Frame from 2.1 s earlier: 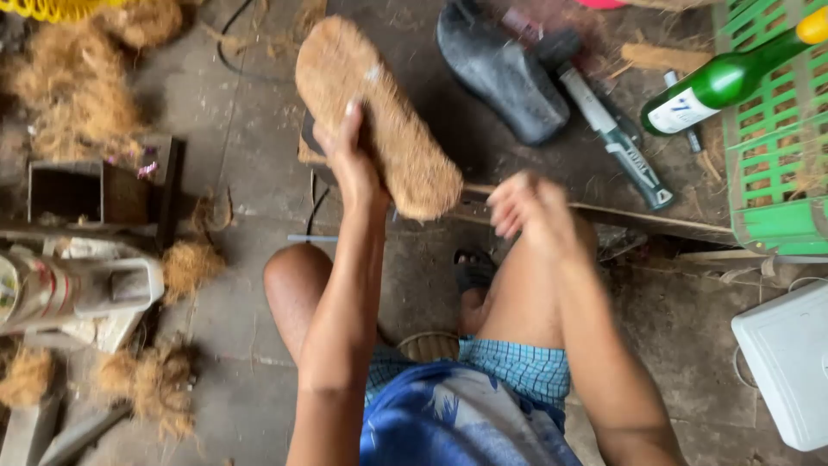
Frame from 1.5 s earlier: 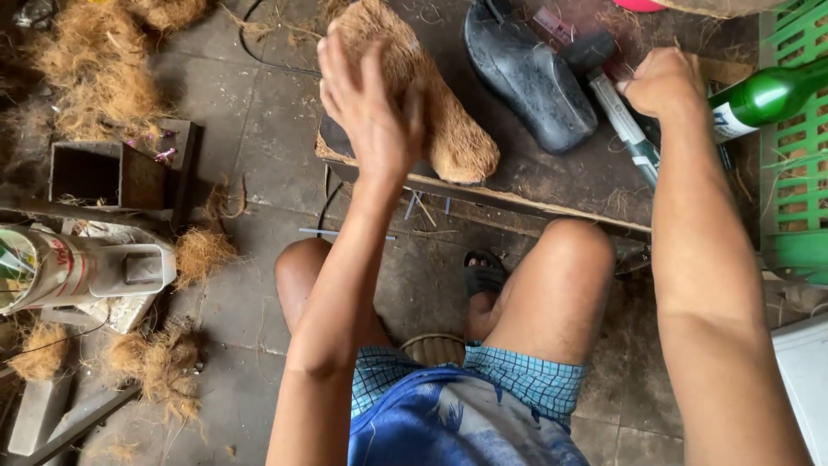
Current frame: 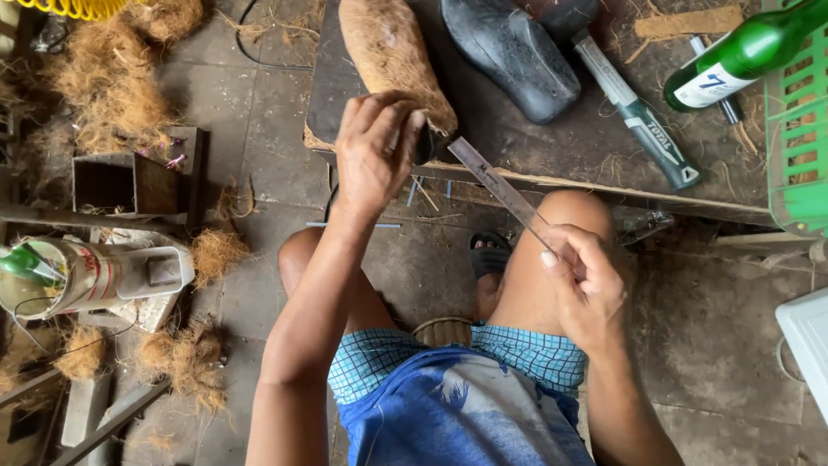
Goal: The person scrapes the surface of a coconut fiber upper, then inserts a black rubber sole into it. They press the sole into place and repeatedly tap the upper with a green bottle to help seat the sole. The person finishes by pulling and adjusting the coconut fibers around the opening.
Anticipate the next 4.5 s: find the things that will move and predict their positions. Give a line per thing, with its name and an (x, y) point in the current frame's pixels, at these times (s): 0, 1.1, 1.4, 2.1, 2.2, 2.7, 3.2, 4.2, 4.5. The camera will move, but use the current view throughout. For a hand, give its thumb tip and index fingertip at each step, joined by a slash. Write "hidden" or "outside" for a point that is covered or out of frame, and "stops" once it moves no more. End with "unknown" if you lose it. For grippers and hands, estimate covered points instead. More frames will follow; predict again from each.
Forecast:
brown coconut fiber shoe upper: (392, 62) (373, 62) (382, 67) (378, 74) (384, 85) stops
flat metal blade: (502, 192) (441, 158) (447, 161) (443, 150) (436, 160) (440, 166) (455, 160) (471, 155) (471, 154)
left hand: (422, 112)/(419, 107) (410, 105)/(407, 100) (423, 117)/(421, 108) (329, 23)/(299, 8) (347, 18)/(278, 13) (344, 27)/(293, 23) (338, 31)/(289, 25) (345, 35)/(287, 24) (332, 38)/(282, 37)
right hand: (546, 249)/(550, 224) (474, 199)/(473, 186) (475, 205)/(477, 188) (471, 181)/(466, 165) (467, 198)/(458, 170) (469, 195)/(468, 179) (482, 187)/(479, 171) (502, 175)/(494, 157) (502, 180)/(506, 167)

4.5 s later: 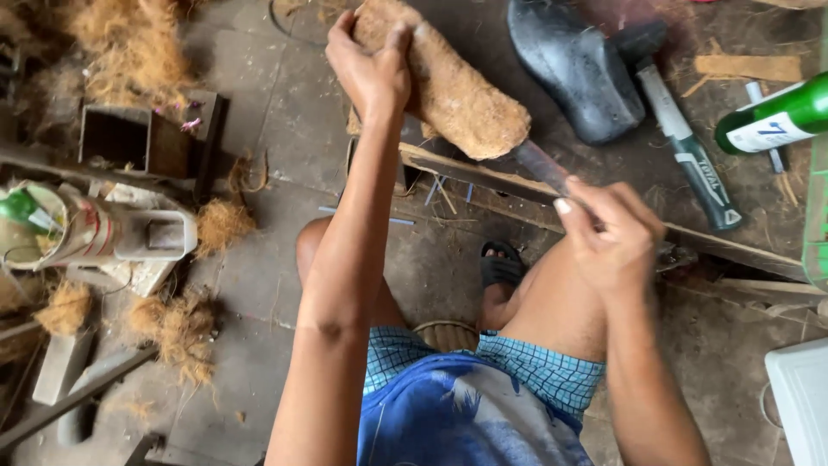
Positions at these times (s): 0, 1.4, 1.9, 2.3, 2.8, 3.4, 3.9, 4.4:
brown coconut fiber shoe upper: (445, 82) (454, 94) (457, 93) (446, 94) (433, 93) (406, 94) (376, 104) (379, 141)
flat metal blade: (543, 168) (515, 180) (534, 173) (516, 181) (548, 192) (616, 127) (462, 45) (462, 45)
left hand: (402, 24)/(348, 14) (415, 26)/(356, 11) (412, 28)/(360, 17) (398, 29)/(353, 20) (381, 36)/(345, 38) (349, 48)/(338, 51) (296, 72)/(290, 58) (295, 95)/(297, 51)
right hand: (564, 198)/(572, 186) (525, 187)/(516, 195) (541, 189)/(529, 187) (525, 192)/(514, 199) (594, 225)/(578, 221) (643, 201)/(634, 196) (537, 126)/(550, 100) (475, 198)/(429, 184)

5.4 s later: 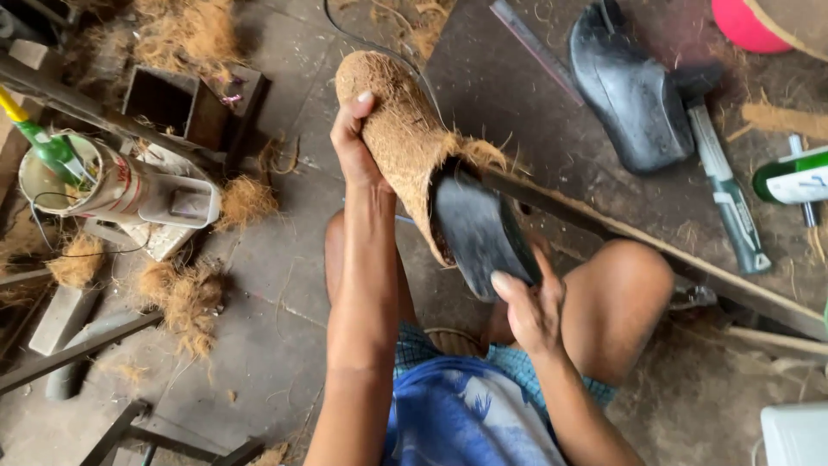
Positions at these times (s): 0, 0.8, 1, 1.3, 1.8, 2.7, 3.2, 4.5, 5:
brown coconut fiber shoe upper: (404, 140) (335, 125) (350, 128) (376, 131) (460, 157) (394, 144) (383, 121) (380, 95) (403, 90)
black shoe last: (479, 230) (547, 126) (543, 110) (541, 113) (541, 113) (541, 113) (541, 113) (548, 197) (538, 207)
left hand: (374, 93)/(383, 71) (217, 78)/(289, 32) (235, 79)/(306, 33) (255, 79)/(321, 32) (390, 98)/(484, 72) (285, 119)/(341, 48) (342, 133)/(419, 110) (321, 107)/(389, 59) (346, 88)/(380, 72)
right hand: (497, 273)/(505, 235) (571, 175)/(592, 143) (566, 156)/(586, 132) (598, 179)/(634, 145) (466, 216)/(468, 240) (475, 204)/(472, 210) (454, 225)/(454, 259) (612, 248)/(604, 237) (602, 254)/(560, 242)

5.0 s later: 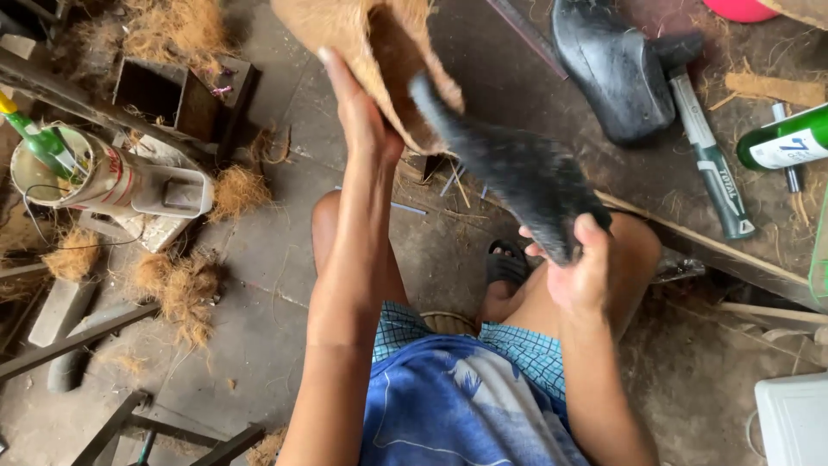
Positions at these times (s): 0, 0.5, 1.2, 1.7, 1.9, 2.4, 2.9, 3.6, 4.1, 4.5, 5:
brown coconut fiber shoe upper: (382, 58) (441, 71) (451, 69) stops
black shoe last: (520, 175) (616, 128) (575, 133) (549, 132) (564, 195) (590, 97) (536, 182) (547, 177) (497, 212) (429, 103) (415, 203)
left hand: (323, 54)/(360, 45) (401, 10)/outside (556, 87)/(554, 29) (520, 162)/(537, 177) (547, 200)/(556, 219) (573, 230)/(517, 131) (533, 250)/(523, 156) (504, 228)/(533, 228) (485, 212)/(511, 207) (407, 177)/(461, 140) (405, 191)/(412, 138)
right hand: (584, 218)/(544, 210) (639, 227)/(658, 196) (559, 246)/(590, 226) (538, 226)/(572, 148) (592, 71)/(619, 2) (610, 152)/(658, 108) (583, 104)/(596, 31) (726, 96)/(736, 4) (575, 72)/outside (467, 314)/(483, 234) (500, 179)/(512, 136)

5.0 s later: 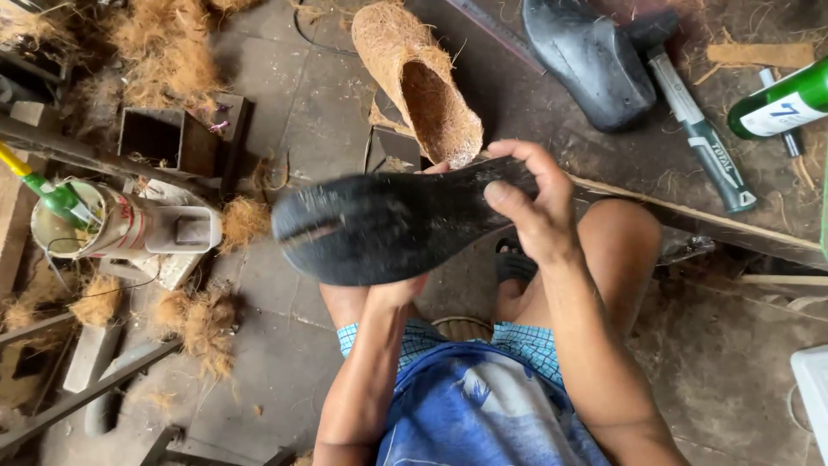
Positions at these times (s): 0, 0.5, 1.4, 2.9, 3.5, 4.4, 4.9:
black shoe last: (404, 220) (549, 240) (580, 252) (579, 256) (576, 265) (569, 256) (571, 259)
left hand: (387, 212)/(392, 159) (489, 262)/(475, 219) (520, 280)/(507, 249) (525, 289)/(515, 253) (519, 292)/(508, 252) (516, 278)/(501, 243) (532, 282)/(515, 244)
right hand: (482, 187)/(490, 143) (675, 176)/(638, 161) (619, 231)/(674, 179) (702, 161)/(706, 136) (664, 198)/(640, 188) (667, 188)/(660, 188) (652, 226)/(654, 231)

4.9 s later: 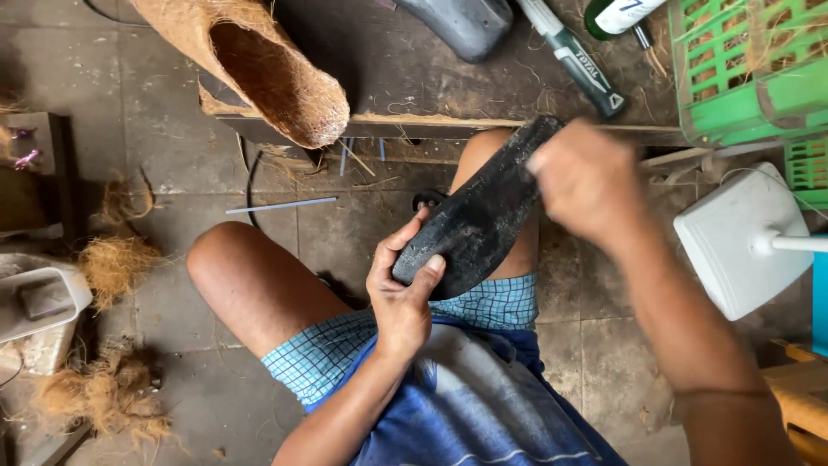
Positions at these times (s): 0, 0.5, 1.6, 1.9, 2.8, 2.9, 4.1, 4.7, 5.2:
black shoe last: (476, 217) (471, 223) (482, 210) (479, 206) (474, 230) (492, 208) (443, 233) (391, 257) (368, 231)
left hand: (442, 256)/(414, 219) (440, 258)/(415, 219) (427, 254)/(404, 219) (424, 248)/(401, 214) (443, 254)/(422, 220) (446, 258)/(424, 223) (359, 231)/(337, 210) (247, 226)/(295, 178) (342, 248)/(322, 200)
right hand: (544, 159)/(547, 164) (520, 166)/(519, 171) (567, 178)/(549, 177) (561, 153)/(592, 112) (494, 166)/(489, 111) (576, 72)/(561, 67) (538, 215)/(525, 174) (411, 326)/(465, 287) (393, 263)/(393, 194)

